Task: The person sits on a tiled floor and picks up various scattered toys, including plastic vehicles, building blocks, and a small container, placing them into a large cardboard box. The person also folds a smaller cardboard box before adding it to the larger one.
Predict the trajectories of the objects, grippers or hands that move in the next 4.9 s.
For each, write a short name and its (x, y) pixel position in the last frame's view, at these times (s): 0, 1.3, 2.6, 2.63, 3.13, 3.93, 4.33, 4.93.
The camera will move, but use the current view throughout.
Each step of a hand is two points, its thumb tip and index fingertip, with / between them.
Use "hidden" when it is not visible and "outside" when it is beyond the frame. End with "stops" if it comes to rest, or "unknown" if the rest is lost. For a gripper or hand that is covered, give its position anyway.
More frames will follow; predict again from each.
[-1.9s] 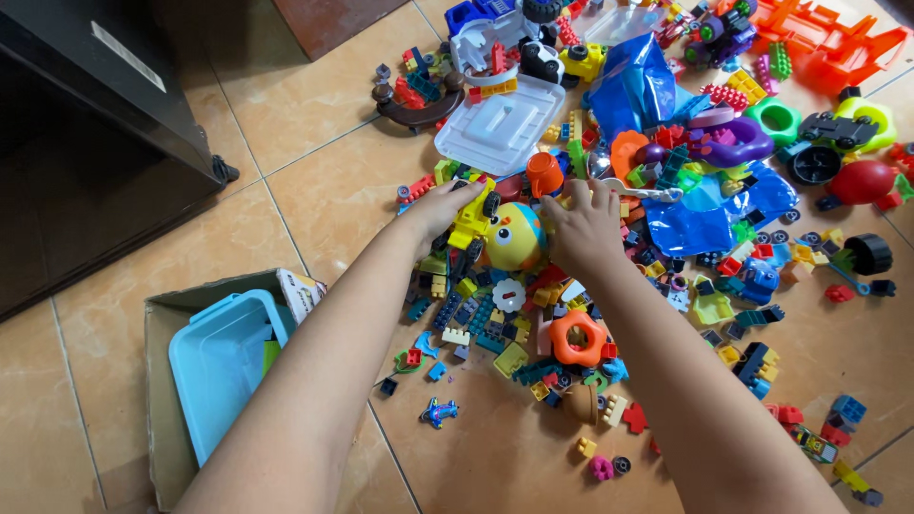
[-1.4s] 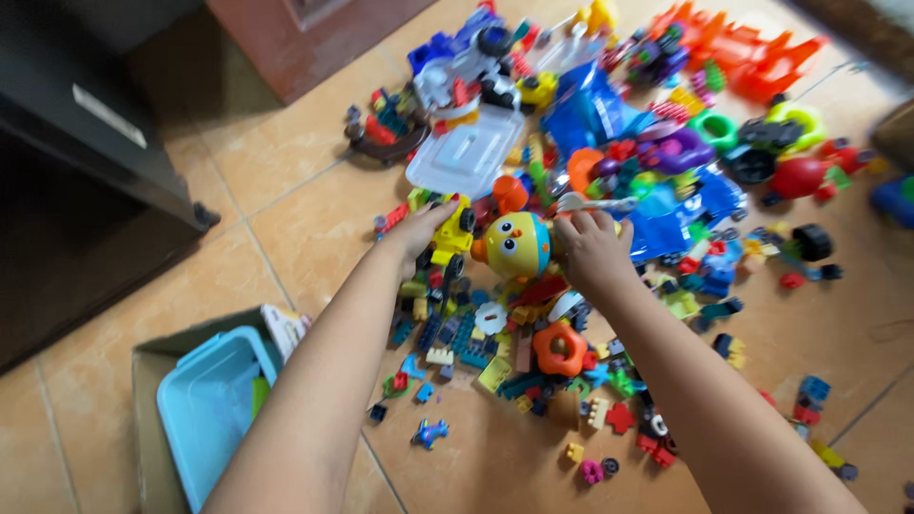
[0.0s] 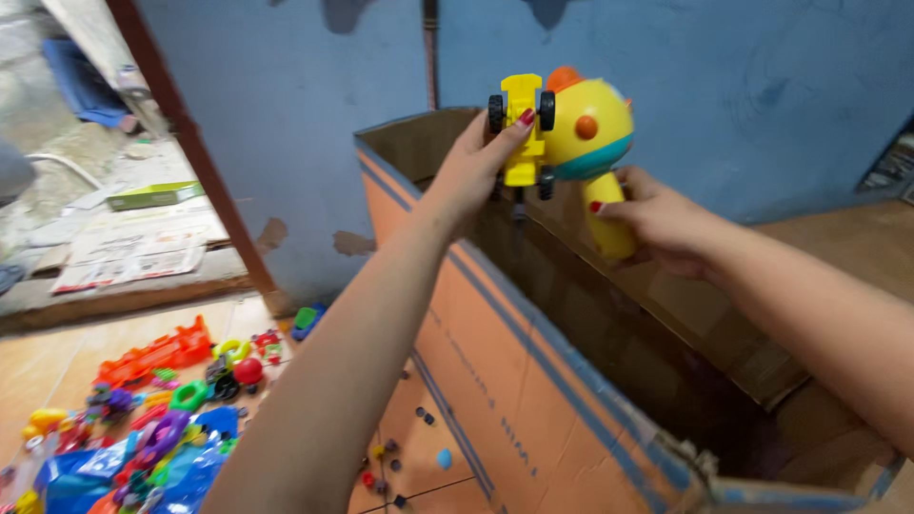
yellow toy truck with black wheels: (521, 133) (508, 240) (507, 322) (508, 320) (505, 319) hidden hidden hidden
yellow chick toy with handle: (590, 146) (492, 381) (506, 374) (506, 374) (506, 374) hidden hidden hidden
left hand: (526, 121)/(534, 116) (496, 263)/(503, 231) (472, 269)/(465, 237) (473, 268)/(465, 236) (472, 193)/(469, 167) (137, 353)/(101, 311) (137, 496)/(116, 470) outside/(133, 508)
right hand: (596, 205)/(596, 183) (507, 420)/(513, 396) (519, 330)/(523, 310) (516, 326)/(520, 305) (492, 227)/(492, 195) (238, 316)/(243, 273) (244, 423)/(241, 388) (215, 471)/(206, 448)

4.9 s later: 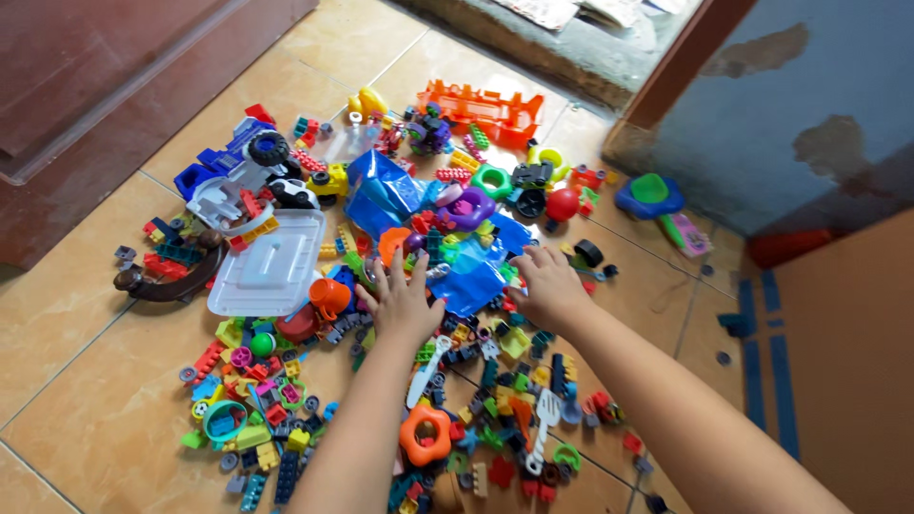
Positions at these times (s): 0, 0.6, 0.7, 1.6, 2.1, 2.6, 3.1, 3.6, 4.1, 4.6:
purple flower-shaped ring: (468, 208) (477, 217) (491, 233) (568, 289) (795, 273) outside hidden hidden hidden hidden
blue plastic bag: (477, 270) (477, 270) (473, 281) (536, 371) (704, 414) (710, 466) outside hidden hidden hidden
left hand: (442, 305)/(424, 258) (446, 304)/(438, 275) (445, 304)/(437, 280) (479, 371)/(463, 309) (586, 357)/(577, 341) (620, 304)/(611, 295) outside outside unknown
right hand: (510, 293)/(514, 262) (474, 270)/(472, 224) (473, 278)/(480, 243) (550, 329)/(561, 318) (763, 337)/(758, 312) outside unknown

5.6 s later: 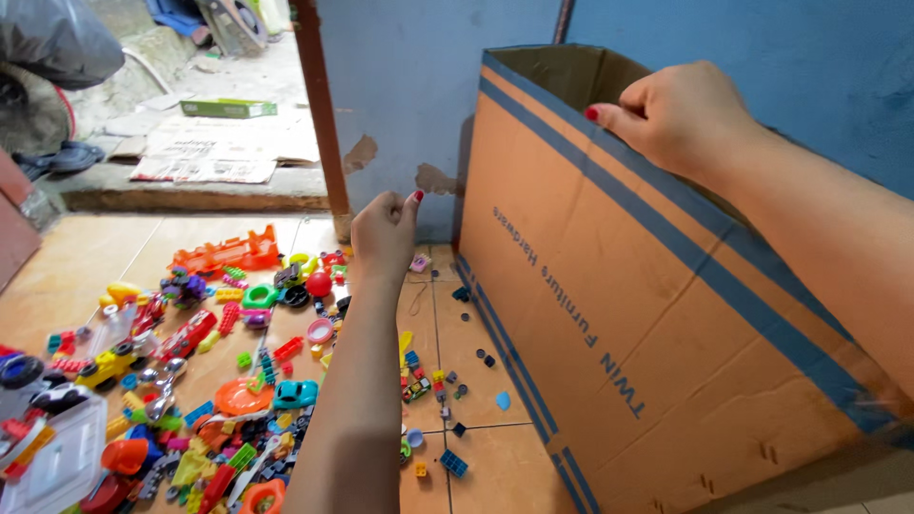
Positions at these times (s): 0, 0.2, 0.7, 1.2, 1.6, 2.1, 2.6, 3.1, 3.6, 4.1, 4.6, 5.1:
blue flower-shaped ring: (366, 254) (366, 254) (366, 254) (366, 254) (366, 254) (366, 254) (376, 283) (397, 343) (393, 384) (369, 392) (341, 398) (323, 387)
green toy shovel: (367, 250) (367, 250) (367, 250) (367, 250) (367, 250) (367, 250) (371, 277) (393, 337) (393, 372) (375, 394) (367, 402) (365, 384)
pink toy phone: (420, 263) (420, 263) (420, 263) (420, 263) (420, 263) hidden hidden hidden (424, 434) (408, 433) (426, 431) (394, 451)
left hand: (412, 202)/(406, 217) (372, 216)/(368, 221) (350, 305)/(344, 302) (371, 346)/(346, 326) (365, 355)/(347, 322) (363, 343)/(347, 308) (354, 334)/(350, 309) (364, 367)/(351, 348) (372, 407)/(380, 356) (350, 406)/(349, 385) (329, 394)/(311, 399) (313, 387)/(292, 389)
right hand: (602, 123)/(631, 129) (502, 162)/(492, 149) (426, 279)/(435, 276) (417, 308)/(424, 288) (406, 302)/(408, 267) (389, 280)/(377, 242) (394, 307)/(390, 281) (419, 375)/(414, 344) (403, 414)/(410, 391) (393, 412)/(408, 373) (410, 403)/(405, 410) (404, 398)/(398, 396)

